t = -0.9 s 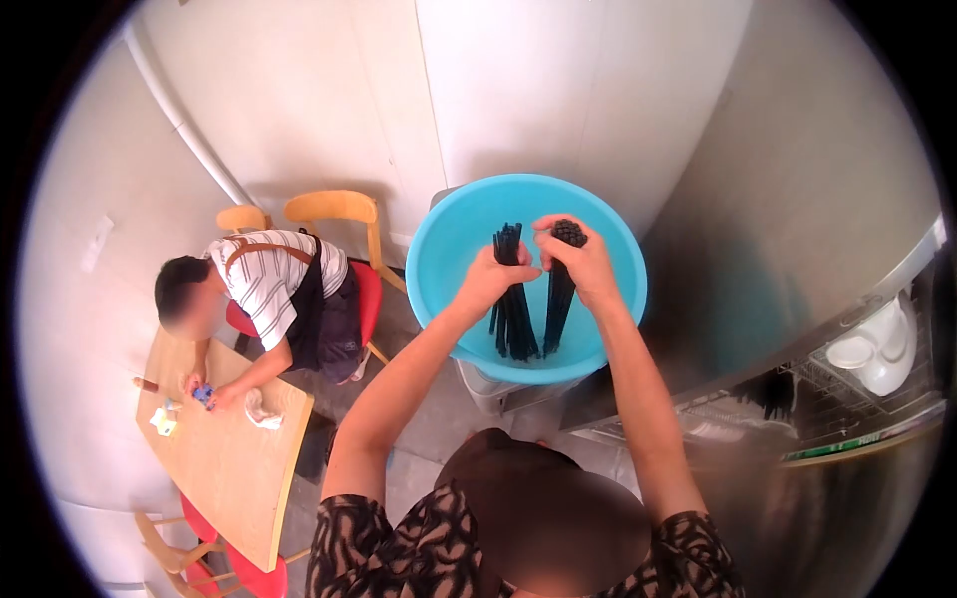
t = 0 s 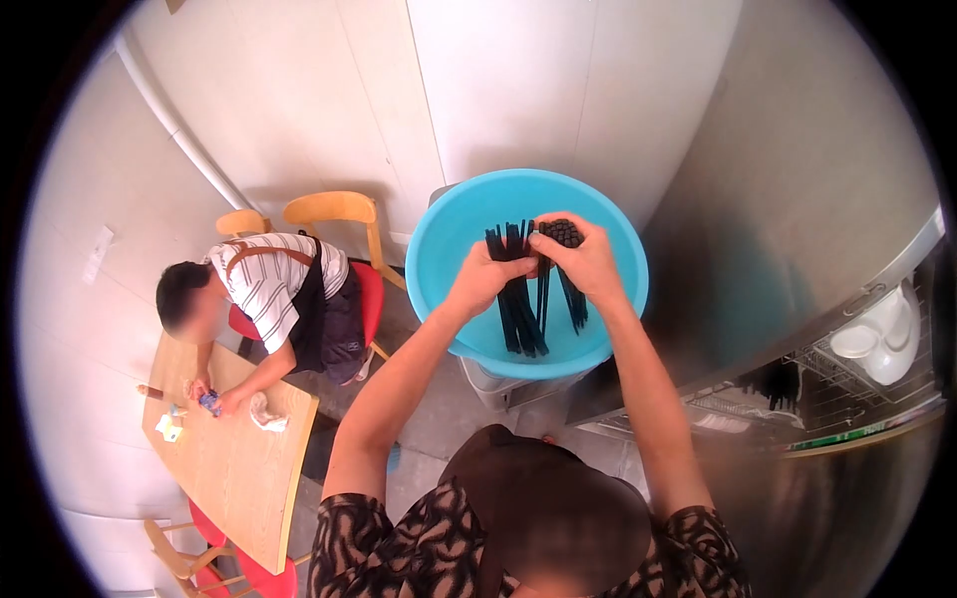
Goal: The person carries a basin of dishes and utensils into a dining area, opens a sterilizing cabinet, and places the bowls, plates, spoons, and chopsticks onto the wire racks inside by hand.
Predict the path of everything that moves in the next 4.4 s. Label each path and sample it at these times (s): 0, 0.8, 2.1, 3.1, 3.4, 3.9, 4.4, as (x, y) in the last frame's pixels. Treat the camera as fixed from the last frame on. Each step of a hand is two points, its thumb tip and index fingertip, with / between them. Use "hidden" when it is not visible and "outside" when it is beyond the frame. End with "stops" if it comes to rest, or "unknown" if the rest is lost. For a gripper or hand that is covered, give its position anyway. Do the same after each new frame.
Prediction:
bundle of black chopsticks: (567, 269) (579, 227) hidden hidden hidden hidden hidden
bundle of black chopsticks: (514, 293) (508, 286) (539, 286) (670, 398) (776, 409) (768, 371) hidden
left hand: (531, 261)/(536, 255) (516, 221)/(519, 240) (551, 235)/(547, 240) (539, 275)/(540, 229) (528, 312)/(531, 274) (530, 323)/(541, 281) (537, 330)/(551, 286)
right hand: (538, 237)/(540, 229) (551, 227)/(559, 215) (537, 205)/(536, 185) (669, 473)/(683, 417) (753, 448)/(771, 428) (756, 360)/(775, 372) (742, 364)/(747, 345)

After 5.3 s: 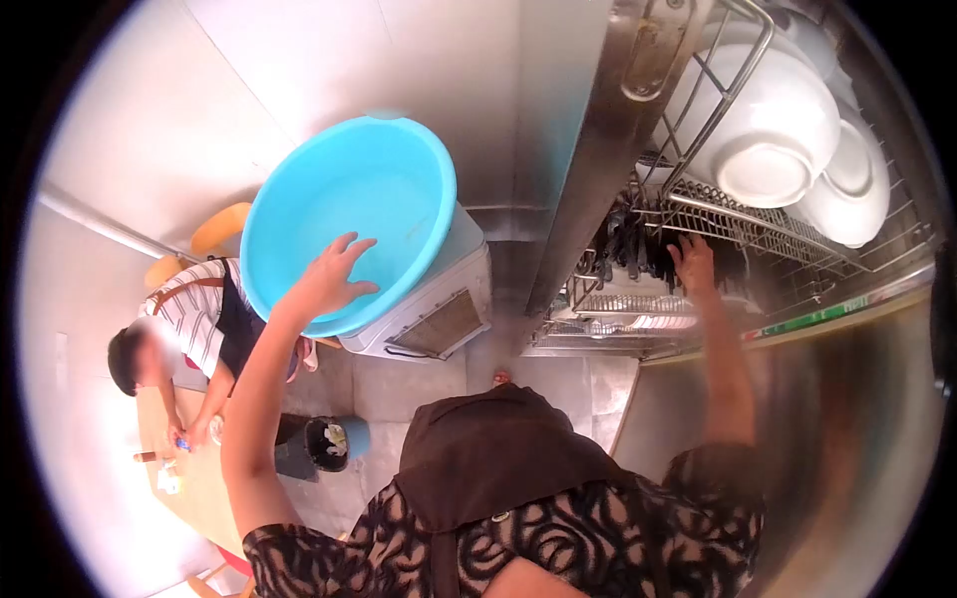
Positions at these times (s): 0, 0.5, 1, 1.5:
left hand: (372, 290)/(372, 241) (364, 301)/(352, 263) (323, 380)/(304, 358) (236, 421)/(221, 425)
right hand: (670, 245)/(679, 235) (641, 374)/(644, 363) (496, 455)/(500, 438) (384, 438)/(375, 422)

